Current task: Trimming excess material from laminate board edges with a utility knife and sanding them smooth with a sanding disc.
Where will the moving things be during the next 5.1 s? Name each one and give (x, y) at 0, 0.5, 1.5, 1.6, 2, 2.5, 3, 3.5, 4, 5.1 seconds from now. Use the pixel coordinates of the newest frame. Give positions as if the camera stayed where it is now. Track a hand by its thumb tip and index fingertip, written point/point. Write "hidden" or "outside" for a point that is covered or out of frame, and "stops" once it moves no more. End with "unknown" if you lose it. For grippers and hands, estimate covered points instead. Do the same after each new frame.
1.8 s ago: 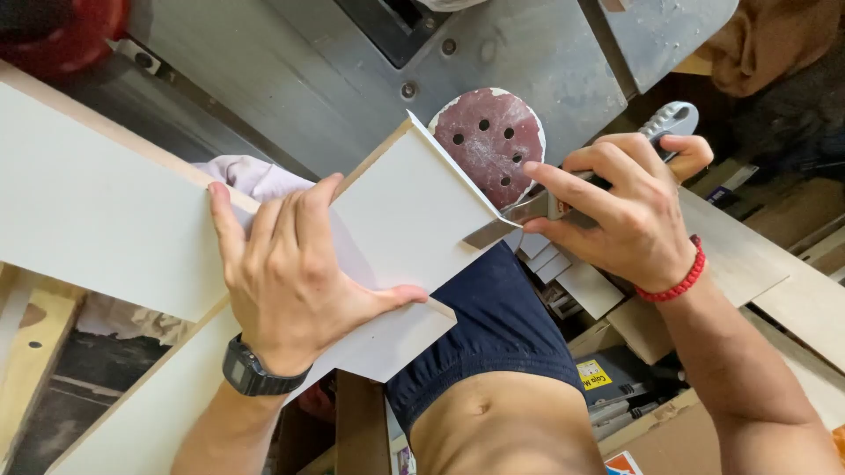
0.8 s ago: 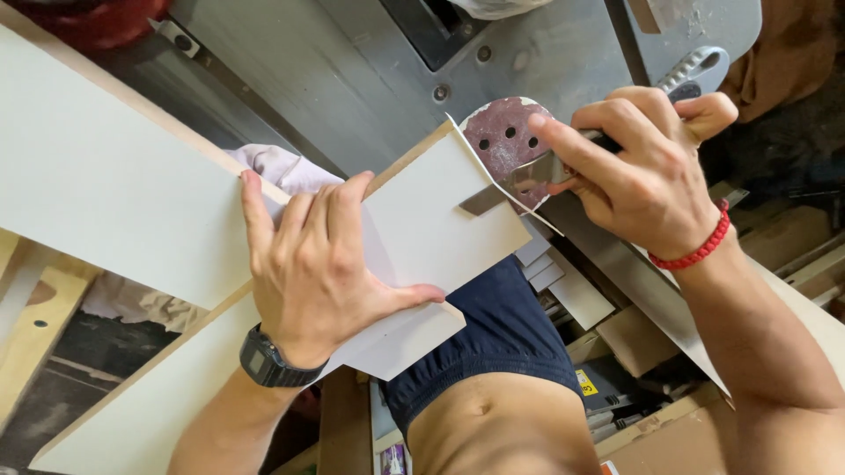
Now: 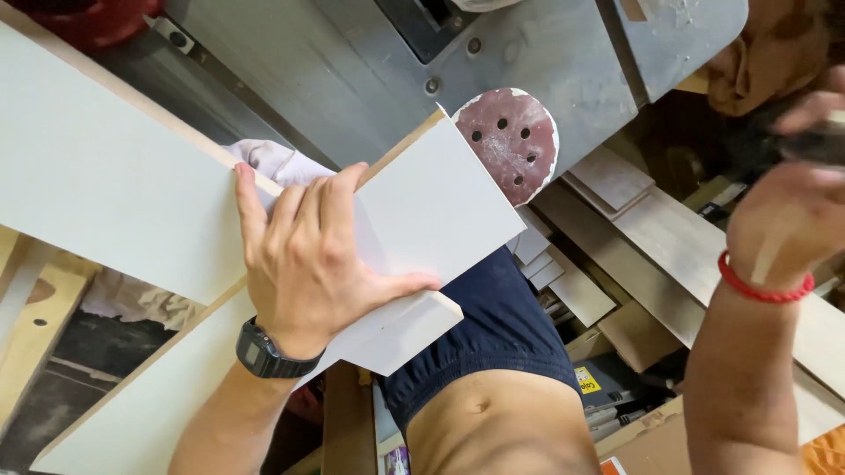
grey utility knife: (812, 142) (620, 234) (605, 197) (607, 198) (607, 196) (604, 197) (602, 194) (595, 182) (597, 178) (581, 148)
thin white edge-banding strip: (528, 126) (552, 97) stops
right hand: (830, 138)/(843, 92) (590, 232)/(592, 218) (537, 227)/(549, 191) (539, 226)/(547, 191) (535, 225)/(547, 191) (539, 233)/(549, 193) (537, 227)/(545, 192) (536, 224)/(537, 177) (534, 220)/(540, 175) (519, 203)/(518, 137)

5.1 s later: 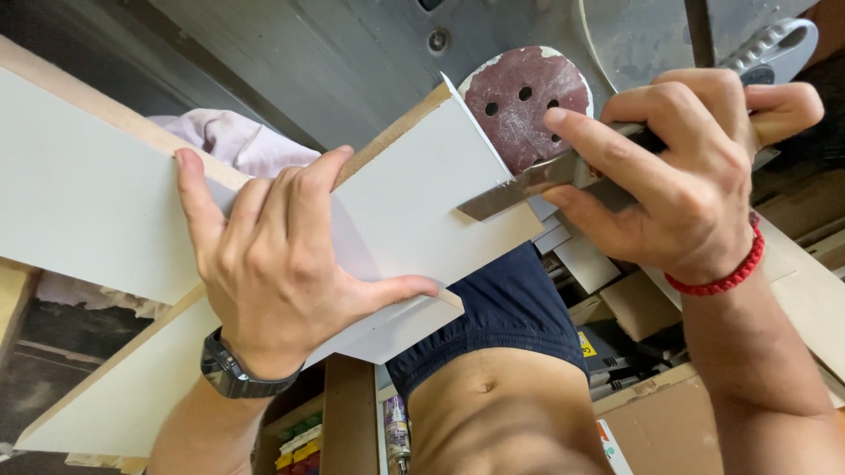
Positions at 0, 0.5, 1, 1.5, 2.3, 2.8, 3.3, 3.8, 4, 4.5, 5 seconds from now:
grey utility knife: (636, 136) (636, 133) (637, 127) (638, 122) (629, 110) (626, 101) (627, 106) (632, 107) (631, 100) (621, 78) (621, 73)
left hand: (461, 299)/(334, 156) (460, 305)/(334, 155) (460, 303)/(334, 153) (460, 303)/(336, 152) (460, 302)/(336, 151) (458, 301)/(336, 153) (462, 304)/(335, 155) (462, 303)/(336, 154) (458, 302)/(333, 154) (452, 304)/(335, 153) (442, 300)/(334, 155)
right hand: (546, 202)/(552, 115) (539, 187)/(552, 115) (540, 187)/(543, 110) (536, 187)/(547, 110) (530, 174)/(538, 90) (527, 167)/(541, 81) (533, 174)/(542, 87) (538, 175)/(543, 94) (526, 168)/(541, 85) (522, 141)/(527, 56) (520, 150)/(531, 51)

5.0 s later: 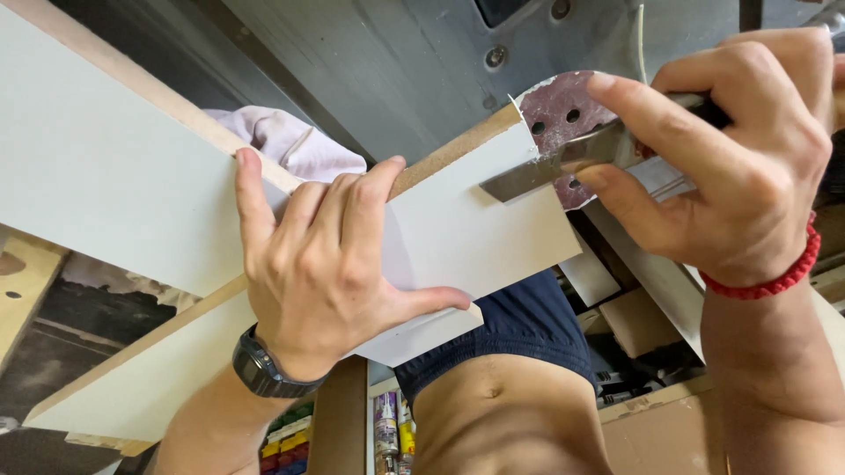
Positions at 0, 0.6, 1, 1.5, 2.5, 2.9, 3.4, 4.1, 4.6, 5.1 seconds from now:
grey utility knife: (689, 110) (688, 107) (688, 99) (657, 74) (741, 321) (672, 350) (576, 312) (523, 293) stops
left hand: (486, 316)/(386, 162) (491, 319)/(385, 161) (488, 320)/(388, 159) (495, 322)/(389, 164) (718, 406)/(696, 304) (682, 347)/(671, 334) (647, 281)/(627, 180) (642, 268)/(579, 214) (645, 280)/(578, 219) (632, 271)/(575, 220)
right hand: (577, 175)/(595, 77) (578, 173)/(587, 73) (576, 164)/(595, 63) (580, 118)/outside (765, 339)/(683, 307) (712, 371)/(627, 352) (586, 318)/(549, 295) (547, 309)/(489, 290) (544, 310)/(494, 271) (550, 300)/(499, 286)

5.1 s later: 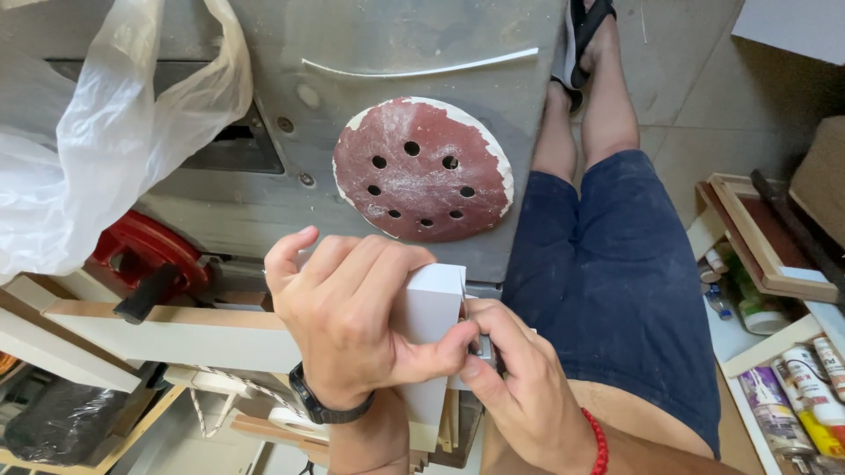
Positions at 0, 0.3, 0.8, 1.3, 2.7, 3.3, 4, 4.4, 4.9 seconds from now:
grey utility knife: (477, 340) (479, 333) (485, 326) (534, 288) (520, 281) (673, 32) outside stops
round red sanding disc: (422, 169) (422, 169) (422, 169) (422, 169) (422, 169) (422, 169) (422, 169) (434, 181) (471, 379)
left hand: (478, 320)/(422, 276) (477, 296)/(419, 278) (475, 305)/(422, 278) (443, 302)/(415, 299) (388, 289)/(382, 274) (383, 375)/(363, 359) (427, 418)/(290, 374) (359, 352)/(324, 308) (368, 372)/(321, 321)
right hand: (465, 357)/(457, 339) (467, 346)/(455, 332) (478, 331)/(468, 330) (470, 312)/(475, 285) (459, 293)/(461, 270) (568, 123)/outside (449, 151)/(411, 82) (470, 173)/(427, 78) (497, 366)/(503, 408)

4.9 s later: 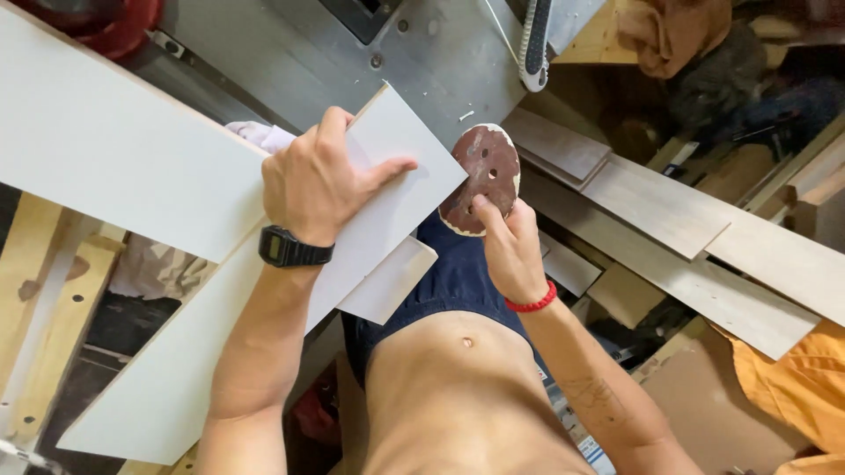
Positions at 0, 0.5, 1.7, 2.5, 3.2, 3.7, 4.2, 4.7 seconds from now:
round red sanding disc: (481, 178) (469, 179) (466, 177) (468, 178) (463, 168) (455, 159) (505, 159) (448, 170)
left hand: (417, 161)/(348, 136) (426, 161)/(341, 149) (426, 158)/(340, 151) (426, 159)/(339, 151) (423, 157)/(340, 148) (421, 157)/(338, 143) (420, 158)/(338, 138) (414, 191)/(339, 142)
right hand: (473, 194)/(472, 215) (473, 194)/(490, 219) (473, 196)/(489, 216) (477, 195)/(489, 217) (476, 190)/(484, 213) (467, 190)/(464, 201) (516, 185)/(515, 145) (491, 206)/(446, 168)

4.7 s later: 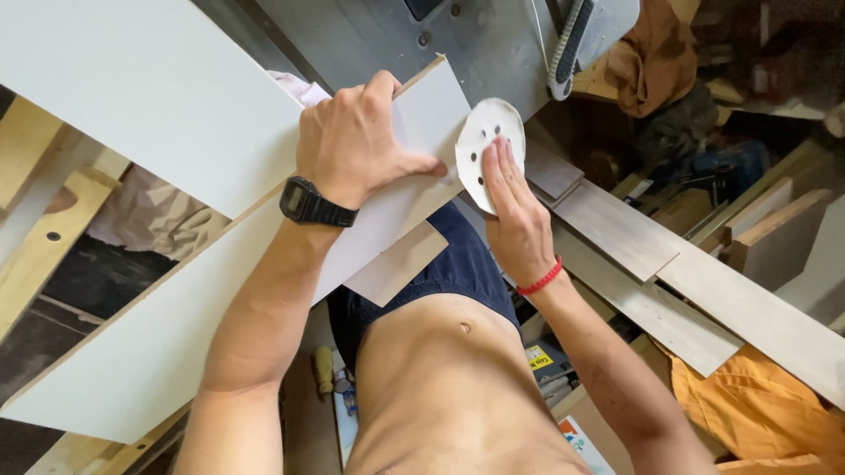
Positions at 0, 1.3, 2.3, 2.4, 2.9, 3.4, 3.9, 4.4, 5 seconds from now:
round red sanding disc: (490, 154) (481, 152) (460, 105) (487, 163) (470, 130) (445, 72) (482, 139) (514, 202) (546, 212)
left hand: (448, 171)/(383, 110) (449, 172)/(390, 109) (454, 173)/(394, 109) (451, 172)/(391, 107) (453, 180)/(392, 109) (451, 183)/(387, 114) (450, 176)/(395, 111) (449, 174)/(386, 105) (463, 220)/(431, 97)
right hand: (517, 198)/(489, 152) (501, 191)/(476, 151) (475, 144)/(444, 103) (501, 192)/(475, 163) (488, 165)/(459, 129) (465, 118)/(454, 64) (499, 172)/(482, 135) (542, 235)/(515, 199) (546, 230)/(550, 211)

